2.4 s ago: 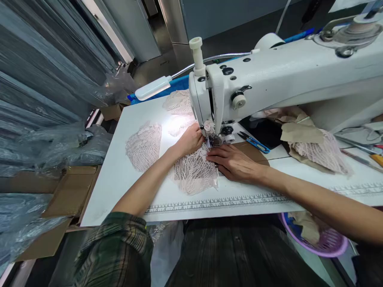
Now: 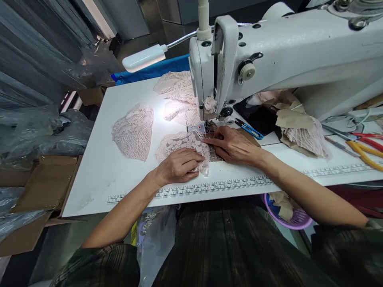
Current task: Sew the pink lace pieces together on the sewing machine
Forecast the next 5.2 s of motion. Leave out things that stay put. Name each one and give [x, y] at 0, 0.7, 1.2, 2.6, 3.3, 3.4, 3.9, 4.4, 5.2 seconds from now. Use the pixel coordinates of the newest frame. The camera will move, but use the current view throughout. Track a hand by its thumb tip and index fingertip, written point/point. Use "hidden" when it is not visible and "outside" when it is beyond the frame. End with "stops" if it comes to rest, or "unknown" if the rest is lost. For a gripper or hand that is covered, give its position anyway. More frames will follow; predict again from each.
left hand: [200, 170]/[198, 171] [200, 172]/[202, 171] [202, 162]/[203, 147] [205, 151]/[205, 137] [202, 148]/[205, 135] stops
right hand: [215, 147]/[204, 142] [219, 151]/[205, 150] [219, 157]/[203, 156] [217, 152]/[204, 150] stops

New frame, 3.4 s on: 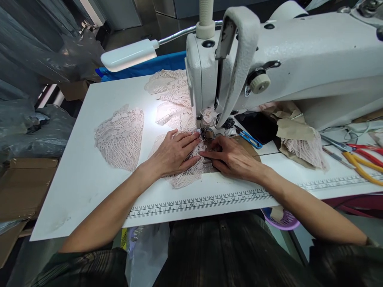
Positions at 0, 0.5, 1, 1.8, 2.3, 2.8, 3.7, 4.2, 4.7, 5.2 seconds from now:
pink lace piece: [179, 158] [180, 159] [178, 159] [178, 159] [179, 155] [180, 151] [185, 147] [177, 143] [181, 143] [182, 144]
left hand: [198, 158]/[202, 143] [199, 158]/[202, 143] [199, 159]/[202, 143] [200, 158]/[202, 145] [199, 155]/[203, 146] [201, 150]/[200, 137] [194, 156]/[195, 147] [190, 148]/[191, 150] [199, 163]/[202, 162] [202, 164]/[204, 163]
right hand: [212, 160]/[200, 156] [214, 159]/[201, 155] [214, 160]/[200, 157] [214, 160]/[201, 158] [213, 156]/[202, 151] [210, 151]/[203, 142] [216, 152]/[206, 140] [216, 166]/[200, 162] [220, 169]/[204, 168] [223, 162]/[209, 164]

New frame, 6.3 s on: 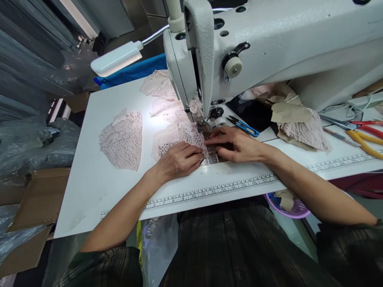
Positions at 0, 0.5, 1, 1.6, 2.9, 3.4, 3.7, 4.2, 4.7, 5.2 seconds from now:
pink lace piece: [178, 141] [177, 142] [176, 140] [173, 135] [175, 132] [177, 132] [176, 133] [174, 134] stops
left hand: [202, 161]/[203, 159] [201, 161]/[204, 160] [204, 164]/[204, 159] [201, 158]/[202, 150] [197, 147]/[198, 147] [198, 147]/[199, 147] [200, 150]/[201, 148] [198, 150]/[200, 149] [199, 152]/[202, 147] [198, 153]/[200, 145]
right hand: [219, 153]/[203, 149] [217, 153]/[202, 153] [215, 152]/[202, 151] [211, 145]/[201, 139] [215, 151]/[201, 149] [216, 150]/[202, 148] [215, 151]/[202, 148] [214, 145]/[200, 142] [214, 147]/[201, 143] [211, 146]/[200, 139]

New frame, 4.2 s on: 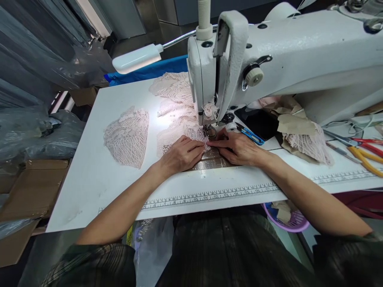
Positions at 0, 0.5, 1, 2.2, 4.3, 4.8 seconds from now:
pink lace piece: [181, 135] [181, 136] [180, 134] [177, 127] [178, 111] [178, 111]
pink lace piece: [127, 138] [127, 138] [127, 138] [127, 138] [127, 141] [179, 173]
left hand: [203, 153]/[205, 152] [204, 154]/[207, 150] [203, 156]/[206, 147] [202, 154]/[204, 136] [134, 149]/[131, 153] [159, 161]/[165, 156]
right hand: [219, 149]/[206, 145] [219, 151]/[206, 146] [216, 150]/[205, 142] [217, 133]/[221, 138] unknown

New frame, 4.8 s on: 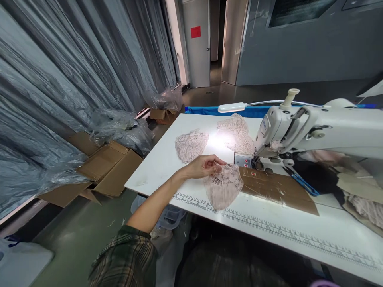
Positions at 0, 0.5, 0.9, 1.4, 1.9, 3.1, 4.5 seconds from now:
pink lace piece: [223, 185] [222, 185] [226, 183] [240, 213] [238, 204] [229, 174] [230, 172]
left hand: [220, 166]/[221, 165] [221, 166]/[218, 166] [236, 176]/[234, 172] [236, 176]/[232, 172] [253, 173]/[245, 169] [252, 181]/[257, 171] [251, 183]/[252, 182]

